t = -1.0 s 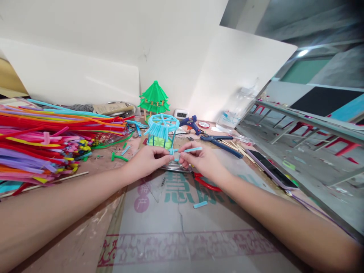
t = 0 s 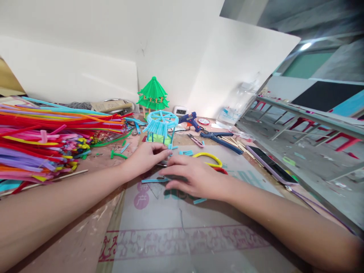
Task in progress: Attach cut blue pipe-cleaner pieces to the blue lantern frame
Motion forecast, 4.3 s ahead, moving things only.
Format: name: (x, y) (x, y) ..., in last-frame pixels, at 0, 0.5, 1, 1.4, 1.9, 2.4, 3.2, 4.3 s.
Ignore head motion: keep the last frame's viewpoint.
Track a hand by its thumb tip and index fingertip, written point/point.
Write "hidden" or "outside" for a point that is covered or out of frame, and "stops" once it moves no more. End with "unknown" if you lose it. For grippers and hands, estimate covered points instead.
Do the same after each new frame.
long blue pipe-cleaner piece: (154, 180) (170, 178) (178, 148) (176, 146) (177, 145) (175, 151) (178, 151) (184, 145)
left hand: (173, 152)/(169, 160) (173, 152)/(168, 160) (172, 152)/(169, 157) (172, 154)/(172, 157) (170, 151)/(171, 145) (172, 152)/(174, 155) (173, 158)/(178, 157) (171, 151)/(170, 156)
right hand: (169, 182)/(161, 176) (177, 170)/(169, 172) (189, 150)/(185, 151) (176, 153)/(173, 150) (182, 147)/(177, 146) (180, 148)/(175, 145) (178, 153)/(176, 158) (180, 145)/(184, 150)

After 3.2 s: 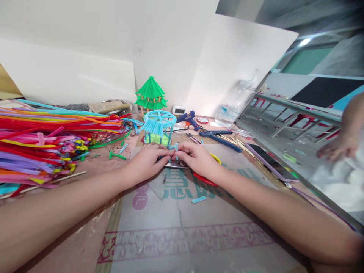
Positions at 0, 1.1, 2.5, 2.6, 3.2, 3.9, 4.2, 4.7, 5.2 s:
long blue pipe-cleaner piece: (176, 150) (182, 145) (175, 148) stops
left hand: (171, 157)/(177, 157) (169, 150)/(168, 155) (173, 158)/(172, 165) (172, 158)/(171, 166) (174, 158)/(168, 168) (173, 158)/(169, 167) (174, 160)/(172, 166) (174, 161)/(172, 165) (173, 158)/(172, 163)
right hand: (176, 153)/(175, 158) (178, 144)/(183, 149) (173, 150)/(175, 151) (173, 150)/(176, 150) (173, 153)/(175, 154) (173, 152)/(178, 151) (172, 153)/(177, 152) (171, 156)/(174, 157) (173, 152)/(174, 156)

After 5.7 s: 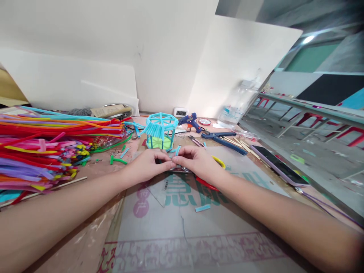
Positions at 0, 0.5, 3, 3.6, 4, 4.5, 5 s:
red and yellow handled scissors: (196, 175) (196, 175) (240, 160) (212, 161) stops
left hand: (175, 165)/(174, 169) (176, 170)/(173, 169) (171, 146)/(167, 155) (174, 162)/(172, 170) stops
right hand: (172, 159)/(176, 163) (174, 157)/(178, 161) (237, 170)/(215, 157) (205, 173)/(201, 166) (204, 173)/(203, 167) (204, 175)/(200, 166) (203, 174)/(204, 169)

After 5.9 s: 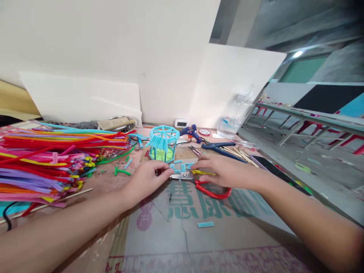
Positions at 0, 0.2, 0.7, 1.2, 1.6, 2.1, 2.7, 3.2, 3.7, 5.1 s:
bunch of short blue pipe-cleaner pieces: (181, 167) (181, 167) (181, 167) (181, 167) (181, 167) (181, 167) (181, 167) (181, 167) (181, 167) (190, 162)
left hand: (173, 170)/(170, 178) (173, 170)/(171, 177) (173, 171)/(171, 178) (173, 170)/(169, 178) (173, 167)/(170, 178) (148, 155)/(148, 157) (152, 150)/(148, 150) (151, 150)/(148, 147) (148, 150)/(148, 147) (177, 166)/(182, 166)

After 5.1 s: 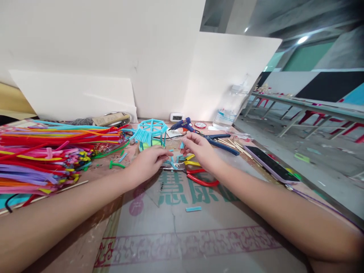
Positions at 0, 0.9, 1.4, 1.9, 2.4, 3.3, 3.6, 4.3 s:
bunch of short blue pipe-cleaner pieces: (176, 152) (171, 163) (169, 157) (173, 153) (170, 155) stops
left hand: (168, 157)/(173, 157) (169, 161)/(174, 161) (167, 158)/(171, 153) (173, 158)/(175, 157) (172, 159)/(171, 167) stops
right hand: (180, 140)/(183, 144) (171, 155)/(174, 156) (166, 162)/(169, 157) (171, 155)/(176, 154) (171, 153)/(175, 157) (171, 155)/(173, 157) (170, 158)/(171, 160) (170, 154)/(173, 157)

